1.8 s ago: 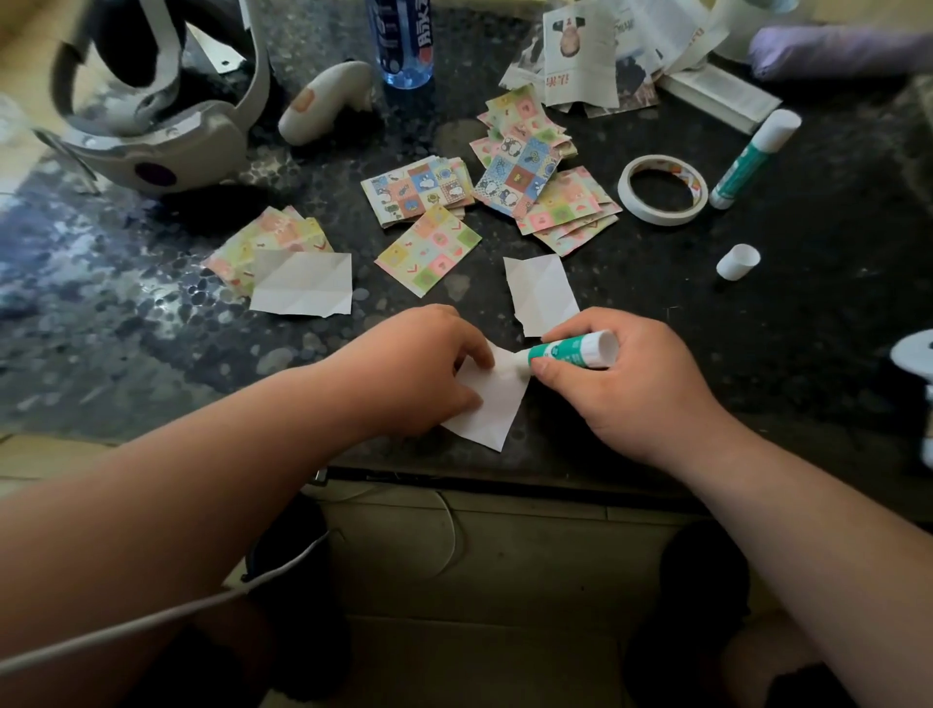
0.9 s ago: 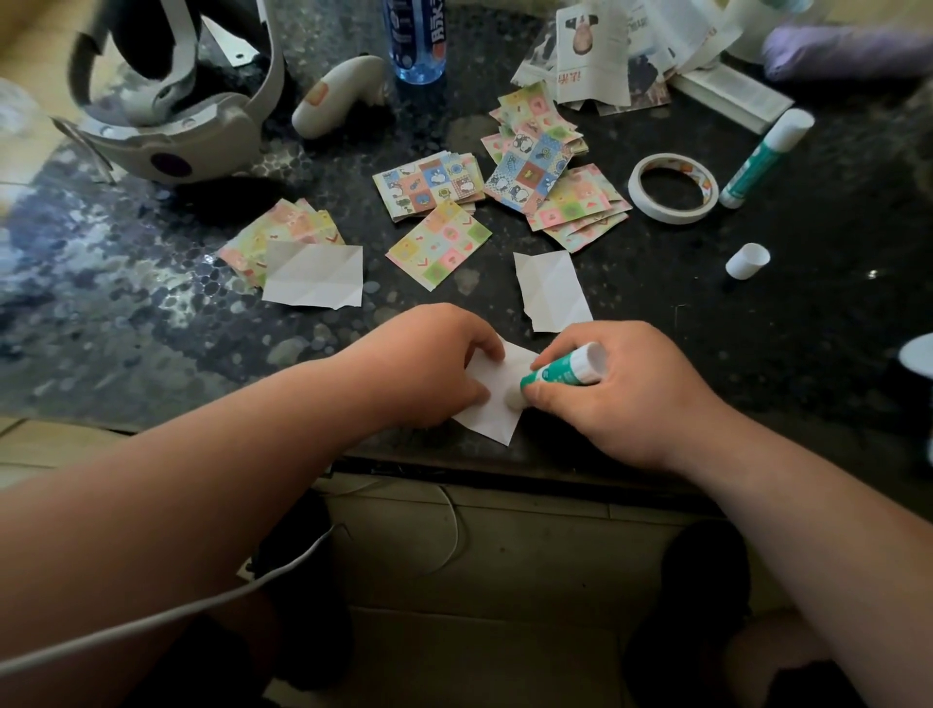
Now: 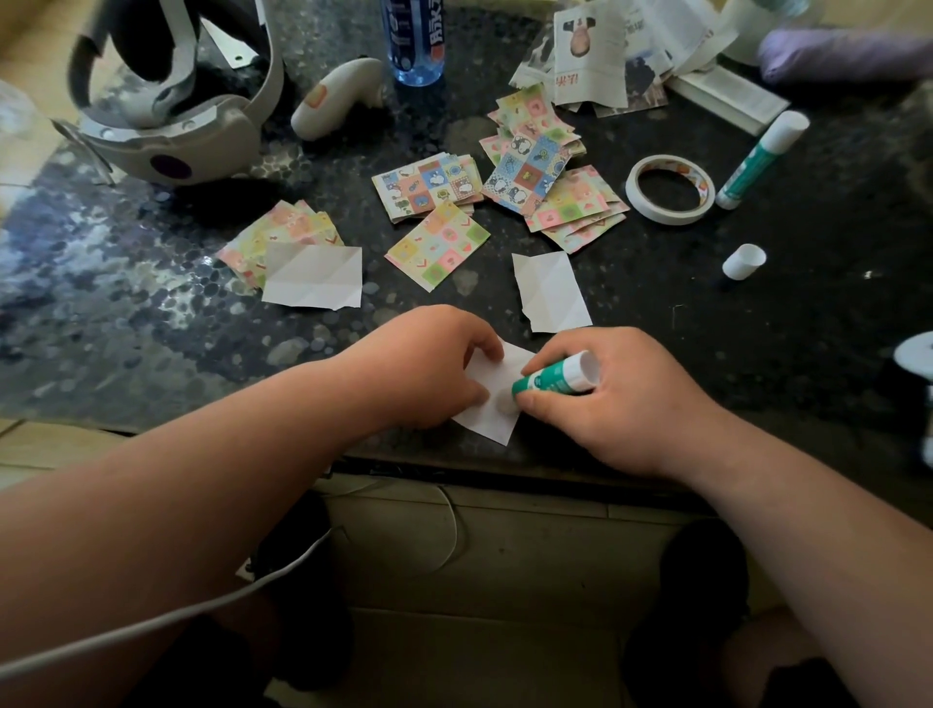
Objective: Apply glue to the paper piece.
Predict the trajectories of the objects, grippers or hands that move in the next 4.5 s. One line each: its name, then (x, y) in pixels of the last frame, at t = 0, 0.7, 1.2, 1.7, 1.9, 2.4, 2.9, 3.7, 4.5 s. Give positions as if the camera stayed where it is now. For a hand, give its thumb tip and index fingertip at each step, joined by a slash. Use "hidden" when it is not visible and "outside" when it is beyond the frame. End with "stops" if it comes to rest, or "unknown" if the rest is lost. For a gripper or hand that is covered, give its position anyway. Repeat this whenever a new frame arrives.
green and white glue stick: (555, 378) (546, 401) (673, 256) (590, 303) (596, 311) (661, 286) (590, 337) (568, 349) (564, 357)
white-backed paper piece: (494, 391) (493, 392) (511, 399) (534, 396) (519, 366) (501, 381) (489, 390) (494, 400) (492, 398)
left hand: (489, 378)/(507, 344) (486, 377)/(506, 343) (487, 384)/(483, 345) (518, 371)/(528, 304) (527, 350)/(495, 291) (508, 372)/(490, 324) (482, 386)/(494, 347) (496, 389)/(512, 334) (498, 394)/(512, 336)
right hand: (513, 395)/(526, 383) (508, 424)/(510, 403) (660, 255)/(639, 220) (551, 356)/(552, 282) (548, 361)/(564, 284) (633, 246)/(623, 268) (564, 332)/(563, 329) (550, 349)/(549, 348) (537, 358)/(537, 356)

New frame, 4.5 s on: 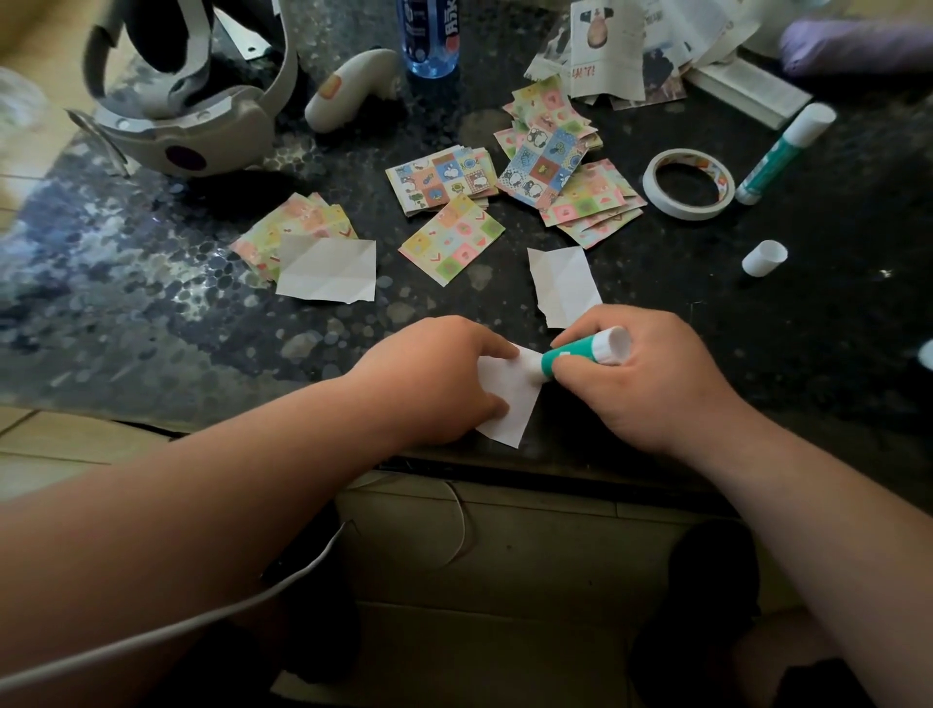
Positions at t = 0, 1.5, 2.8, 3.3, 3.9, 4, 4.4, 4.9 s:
green and white glue stick: (582, 353) (566, 383) (673, 309) (642, 333) (612, 355) (612, 355) (608, 350) (604, 362)
white-backed paper piece: (507, 394) (506, 394) (524, 380) (530, 395) stops
left hand: (513, 390)/(527, 331) (497, 394)/(521, 338) (495, 361)/(527, 324) (513, 367)/(520, 369) (520, 402)/(531, 363) stops
right hand: (554, 354)/(554, 352) (533, 394)/(534, 389) (661, 310)/(630, 320) (614, 329)/(605, 333) (586, 356)/(583, 350) (585, 357)/(584, 352) (584, 349)/(582, 347) (574, 368)/(576, 369)

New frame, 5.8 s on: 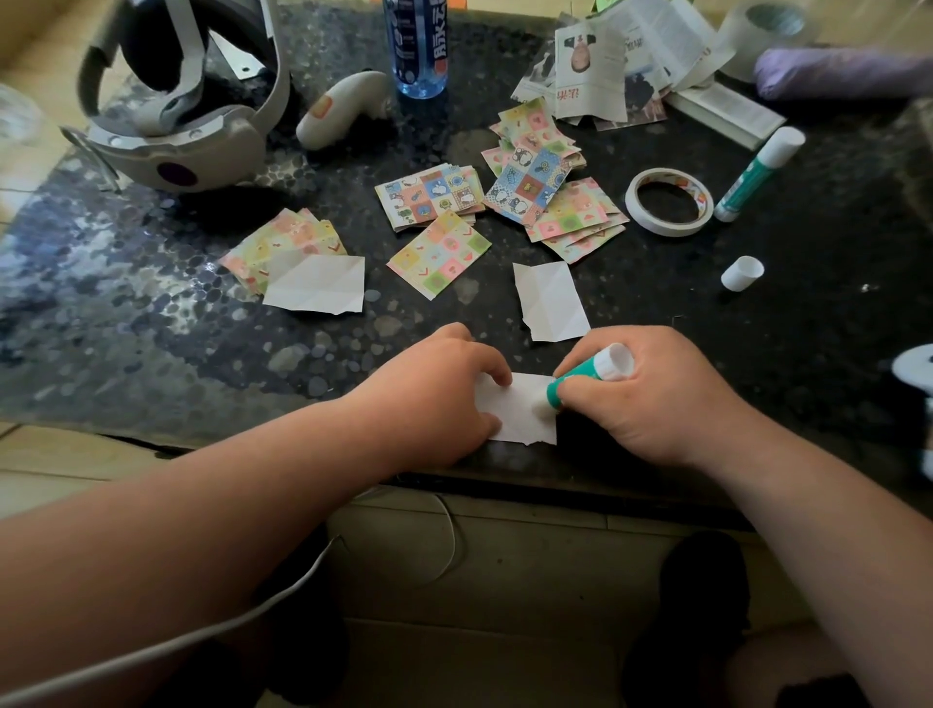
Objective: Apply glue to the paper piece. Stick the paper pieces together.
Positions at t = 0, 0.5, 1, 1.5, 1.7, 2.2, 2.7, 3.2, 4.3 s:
green and white glue stick: (586, 377) (582, 389) (625, 349) (625, 320) (677, 309) (673, 309) (691, 289) stops
white-backed paper piece: (515, 407) (513, 409) (518, 408) (530, 410) (521, 391) (496, 335) (438, 301) (442, 322) (528, 385)
white-backed patterned paper piece: (550, 301) (550, 301) (550, 301) (550, 301) (550, 301) (550, 301) (538, 298) (541, 280) (555, 339)
left hand: (503, 414)/(518, 372) (502, 415)/(516, 373) (498, 411)/(519, 374) (508, 394)/(512, 357) (510, 369)/(510, 337) (492, 353)/(487, 324) (437, 324)/(419, 290) (451, 343)/(446, 314) (540, 346)/(521, 231)
right hand: (556, 383)/(559, 385) (554, 402)/(555, 403) (605, 331)/(599, 350) (610, 339)/(625, 286) (649, 331)/(692, 239) (634, 335)/(704, 220) (505, 332)/(533, 288) (542, 302)/(548, 300) (557, 334)/(556, 333)

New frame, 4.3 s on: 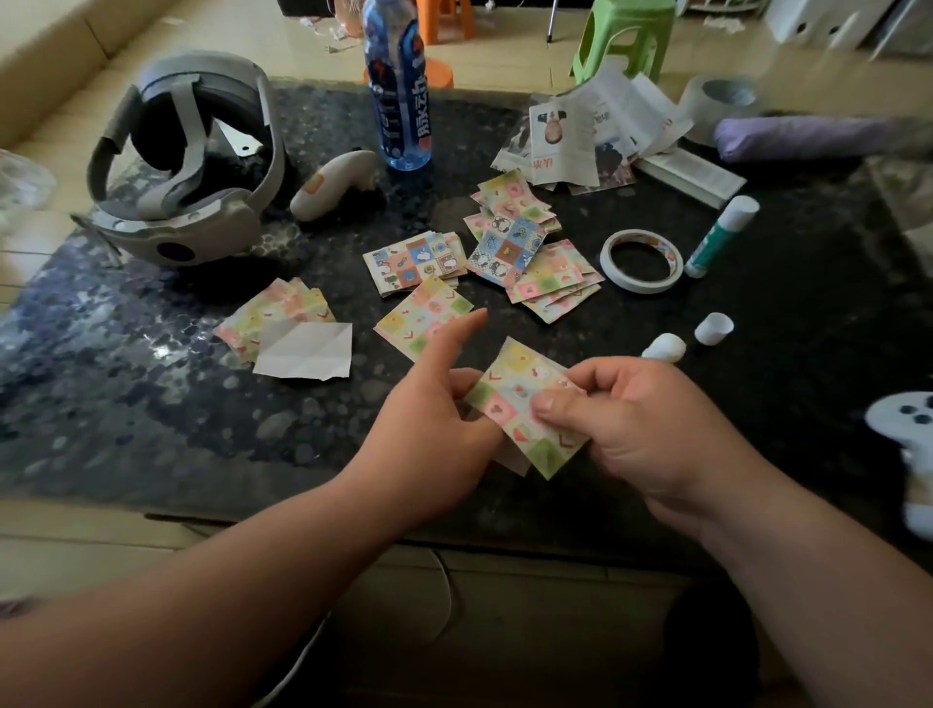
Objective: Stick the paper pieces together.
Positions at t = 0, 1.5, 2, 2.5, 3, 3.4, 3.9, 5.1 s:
white-backed paper piece: (506, 453) (480, 413) (478, 407) (478, 421) (479, 418) (484, 420) (490, 431) hidden
white-backed patterned paper piece: (531, 406) (537, 423) (547, 429) (538, 433) (537, 427) (550, 425) (548, 428) (541, 430)
left hand: (517, 413)/(494, 306) (483, 425)/(501, 401) (466, 374)/(491, 378) (480, 399)/(499, 404) (462, 370)/(495, 387) (468, 374)/(485, 389) (483, 373)/(507, 388) (484, 377)/(513, 382)
right hand: (531, 404)/(530, 402) (520, 388)/(507, 392) (533, 397)/(521, 400) (527, 403)/(509, 402) (525, 387)/(516, 404) (540, 387)/(528, 406) (538, 392)/(517, 396) (532, 388)/(517, 402)

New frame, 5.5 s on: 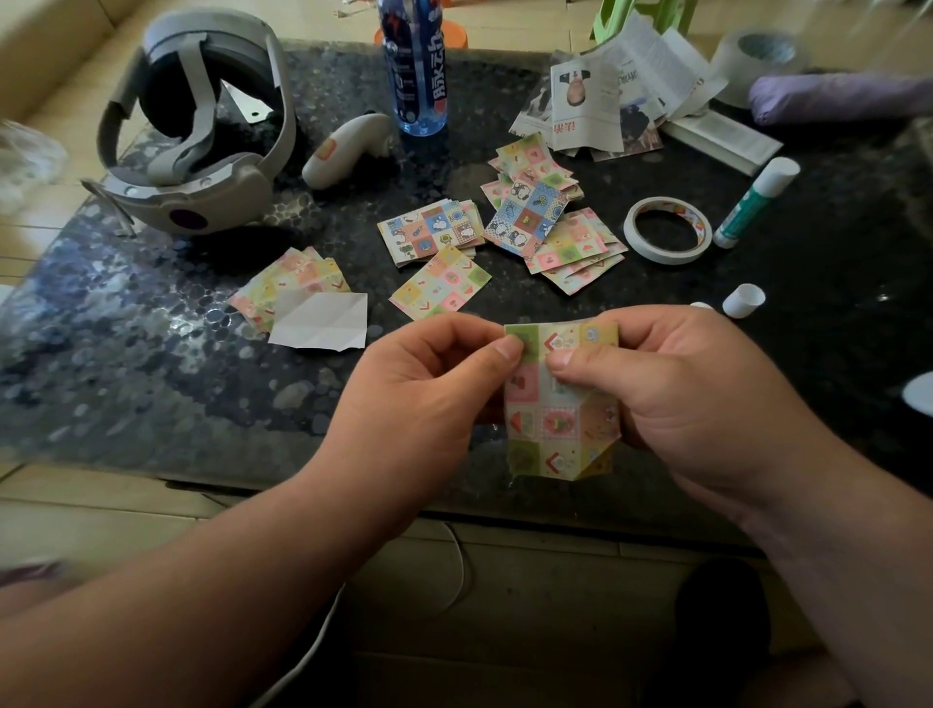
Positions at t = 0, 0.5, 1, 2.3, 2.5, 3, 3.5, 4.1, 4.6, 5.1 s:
white-backed patterned paper piece: (561, 399) (558, 396) (532, 356) (541, 343) (540, 342) (544, 341) (538, 343) (525, 326) (523, 322) (514, 328)
left hand: (508, 346)/(525, 357) (501, 335)/(527, 357) (475, 323)/(489, 336) (506, 363)/(510, 378) (500, 364)/(507, 380) (518, 381)/(521, 402) (543, 418)/(540, 433) (542, 405)/(529, 426) (516, 354)/(510, 370) (479, 326)/(461, 326)
right hand: (553, 355)/(535, 366) (547, 354)/(532, 362) (531, 373)/(532, 398) (545, 371)/(533, 376) (545, 366)/(533, 369) (545, 359)/(545, 377) (545, 357)/(555, 383) (547, 365)/(559, 376) (545, 377)/(535, 371) (534, 385)/(522, 378)

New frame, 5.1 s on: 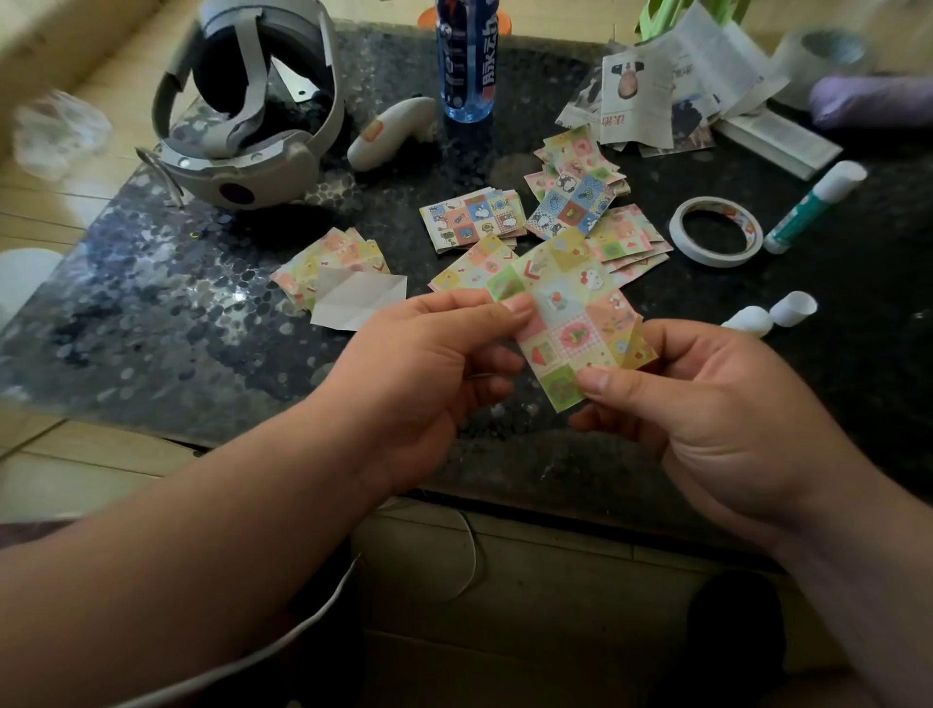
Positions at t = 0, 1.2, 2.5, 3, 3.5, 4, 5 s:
white-backed patterned paper piece: (571, 318) (588, 328) (542, 330) (553, 334) (552, 342) (546, 407) (551, 405)
left hand: (538, 314)/(518, 313) (514, 312)/(515, 325) (533, 375)/(511, 336) (560, 378)/(565, 377) (536, 374)/(540, 390) (545, 457)/(515, 398) (572, 546)/(591, 408)
right hand: (589, 378)/(571, 370) (614, 400)/(584, 384) (591, 374)/(605, 358) (572, 377)/(615, 314) (585, 373)/(604, 325) (572, 422)/(608, 365) (529, 523)/(544, 367)

